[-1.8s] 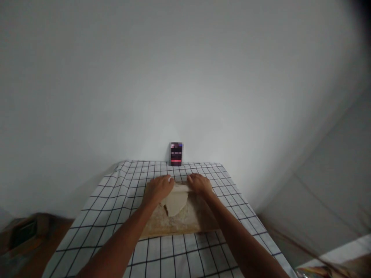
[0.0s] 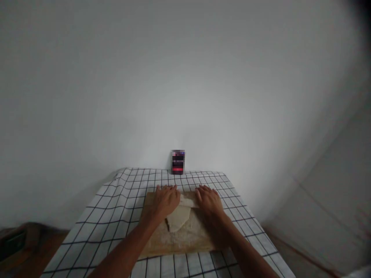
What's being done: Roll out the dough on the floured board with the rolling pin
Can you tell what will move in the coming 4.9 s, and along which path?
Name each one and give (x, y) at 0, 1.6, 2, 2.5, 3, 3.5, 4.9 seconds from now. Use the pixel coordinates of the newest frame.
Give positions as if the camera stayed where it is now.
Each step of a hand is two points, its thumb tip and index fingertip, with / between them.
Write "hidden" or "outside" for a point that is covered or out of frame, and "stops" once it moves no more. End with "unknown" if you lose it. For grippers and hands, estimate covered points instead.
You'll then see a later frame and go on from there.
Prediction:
pale wooden rolling pin: (185, 202) (184, 212) (189, 206) (193, 200) stops
right hand: (197, 191)/(195, 193) (194, 219)/(200, 213) (196, 214)/(203, 213) (200, 209)/(206, 211) stops

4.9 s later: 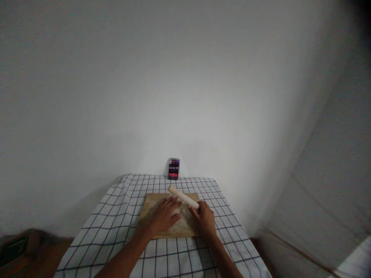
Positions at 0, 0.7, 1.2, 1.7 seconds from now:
pale wooden rolling pin: (185, 198) (179, 203) (174, 206) (175, 205)
left hand: (180, 217)/(183, 204) (167, 198)/(171, 197) unknown
right hand: (190, 206)/(195, 209) (185, 208)/(192, 208) (182, 194)/(182, 196) (186, 194)/(185, 195)

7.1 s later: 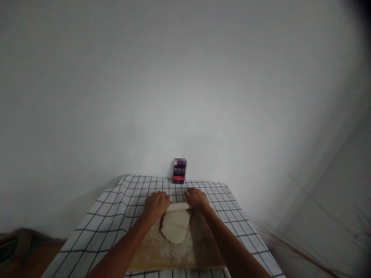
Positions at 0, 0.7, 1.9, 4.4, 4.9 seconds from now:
pale wooden rolling pin: (178, 206) (179, 221) (175, 218) (176, 232) (178, 223)
right hand: (186, 191)/(186, 196) (192, 211)/(189, 207) (188, 218)/(189, 217) (189, 227)/(189, 226) (192, 215)/(190, 217)

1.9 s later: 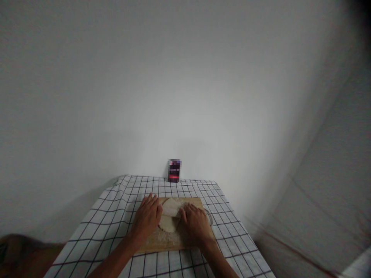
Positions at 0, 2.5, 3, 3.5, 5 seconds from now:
pale wooden rolling pin: (170, 212) (171, 222) (173, 215) (176, 201) (172, 225)
left hand: (159, 207)/(162, 201) (160, 220)/(164, 210) (164, 211)/(165, 203) (169, 187)/(166, 188) (168, 222)/(168, 209)
right hand: (182, 210)/(182, 211) (182, 217)/(182, 218) (185, 208)/(184, 210) (184, 188)/(185, 192) (183, 219)/(182, 220)

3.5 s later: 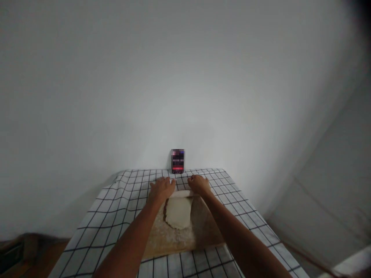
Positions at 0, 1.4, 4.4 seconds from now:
pale wooden rolling pin: (181, 194) (180, 222) (180, 207)
left hand: (173, 180)/(169, 180) (175, 219)/(174, 205) (175, 205)/(177, 195)
right hand: (190, 179)/(191, 182) (192, 215)/(191, 215) (187, 202)/(186, 199)

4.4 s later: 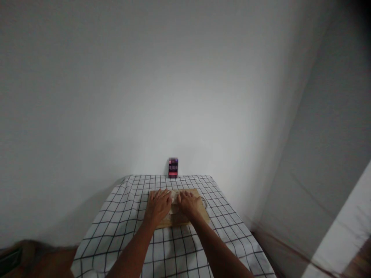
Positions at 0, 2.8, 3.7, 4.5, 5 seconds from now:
right hand: (179, 197)/(179, 196) (184, 191)/(184, 193) (179, 198)/(179, 196) unknown

